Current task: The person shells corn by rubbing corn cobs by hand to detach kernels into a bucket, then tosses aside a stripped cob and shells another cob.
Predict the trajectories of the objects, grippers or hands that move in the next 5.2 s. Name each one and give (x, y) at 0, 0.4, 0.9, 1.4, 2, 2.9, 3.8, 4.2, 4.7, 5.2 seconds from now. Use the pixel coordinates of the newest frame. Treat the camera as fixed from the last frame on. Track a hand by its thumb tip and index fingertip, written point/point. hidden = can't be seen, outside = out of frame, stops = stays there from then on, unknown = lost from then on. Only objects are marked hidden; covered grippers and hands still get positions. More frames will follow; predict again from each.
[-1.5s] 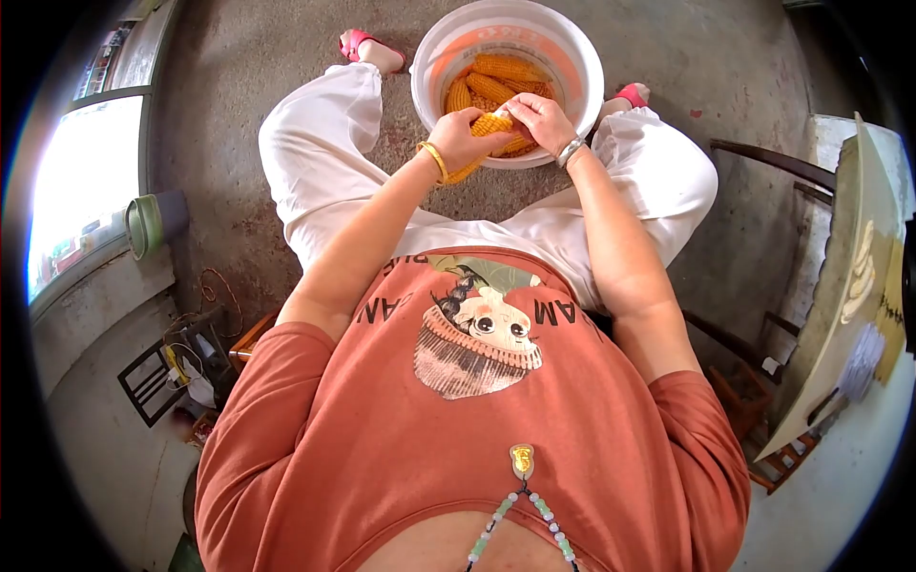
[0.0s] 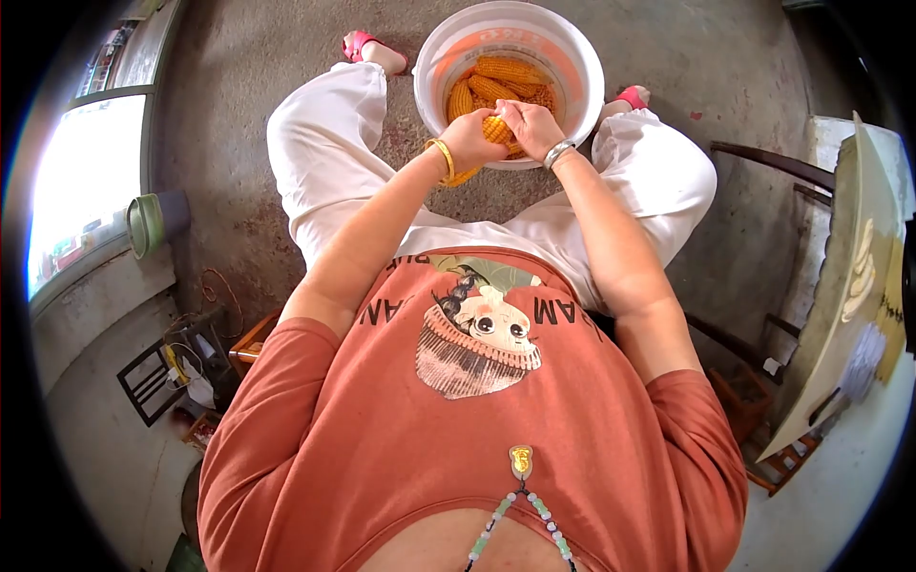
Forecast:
left hand: (504, 151)/(495, 119) (501, 148)/(502, 126) (499, 149)/(499, 130) (504, 136)/(497, 106) (504, 149)/(479, 129) (501, 150)/(481, 133) (504, 143)/(481, 122) (504, 146)/(481, 130) (505, 143)/(485, 125) (497, 141)/(491, 128)
right hand: (501, 102)/(498, 110) (503, 112)/(493, 121) (506, 105)/(499, 115) (506, 105)/(499, 123) (513, 99)/(513, 111) (506, 105)/(509, 118) (520, 93)/(510, 106) (509, 103)/(512, 114) (518, 95)/(514, 108) (501, 106)/(505, 116)

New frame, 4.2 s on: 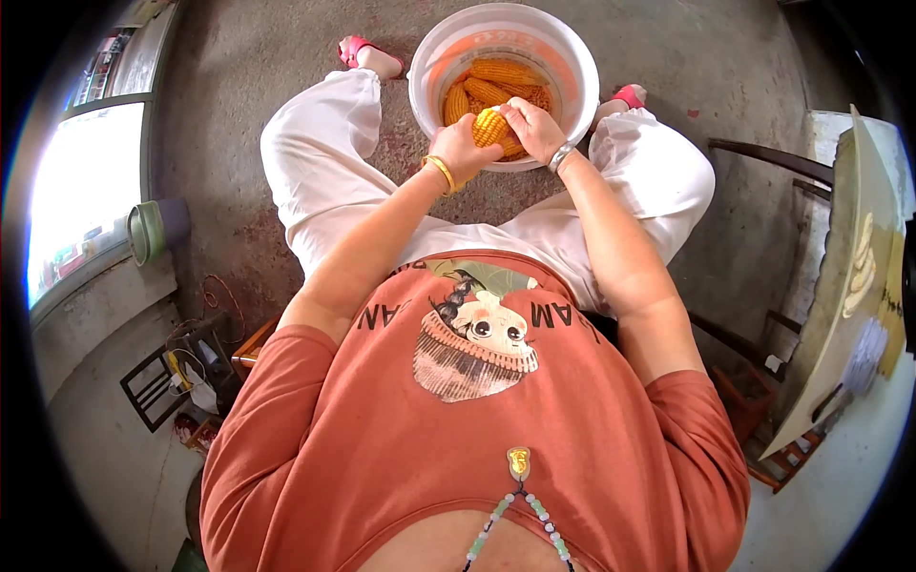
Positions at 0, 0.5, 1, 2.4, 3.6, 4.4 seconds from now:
left hand: (499, 149)/(476, 134) (500, 146)/(480, 129) (492, 144)/(486, 132) (482, 133)/(496, 141) stops
right hand: (503, 106)/(507, 117) (512, 98)/(508, 111) (495, 110)/(500, 119) (494, 101)/(488, 111) stops

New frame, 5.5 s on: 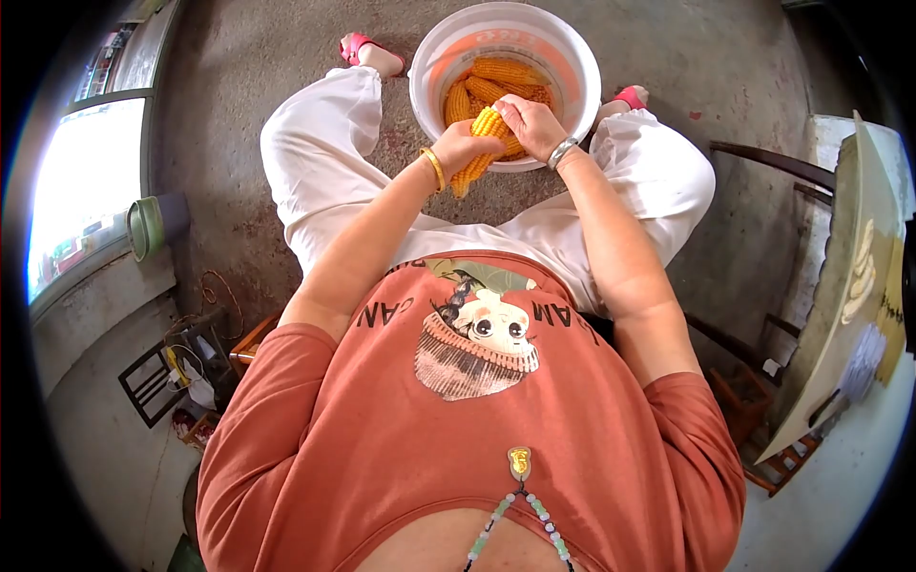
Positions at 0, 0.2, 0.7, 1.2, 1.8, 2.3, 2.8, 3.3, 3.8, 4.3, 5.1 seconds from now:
left hand: (503, 146)/(498, 144) (505, 147)/(500, 145) (499, 148)/(484, 141) (502, 148)/(483, 137) (498, 149)/(476, 132) (496, 147)/(481, 140) (496, 142)/(470, 121) stops

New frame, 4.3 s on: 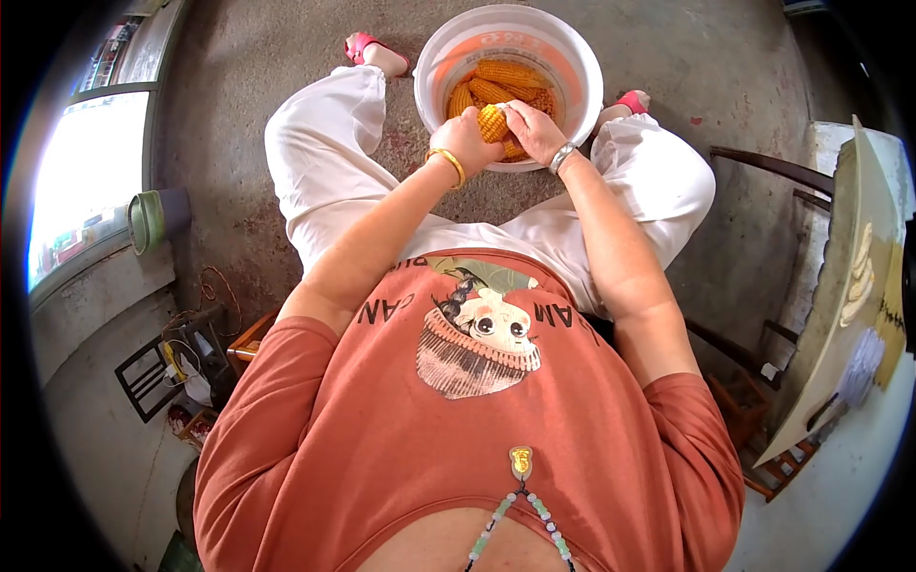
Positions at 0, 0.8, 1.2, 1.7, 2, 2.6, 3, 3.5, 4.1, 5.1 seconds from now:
right hand: (505, 110)/(502, 112) (504, 104)/(502, 117) (510, 102)/(507, 109) (519, 95)/(511, 109) (510, 101)/(505, 114) stops

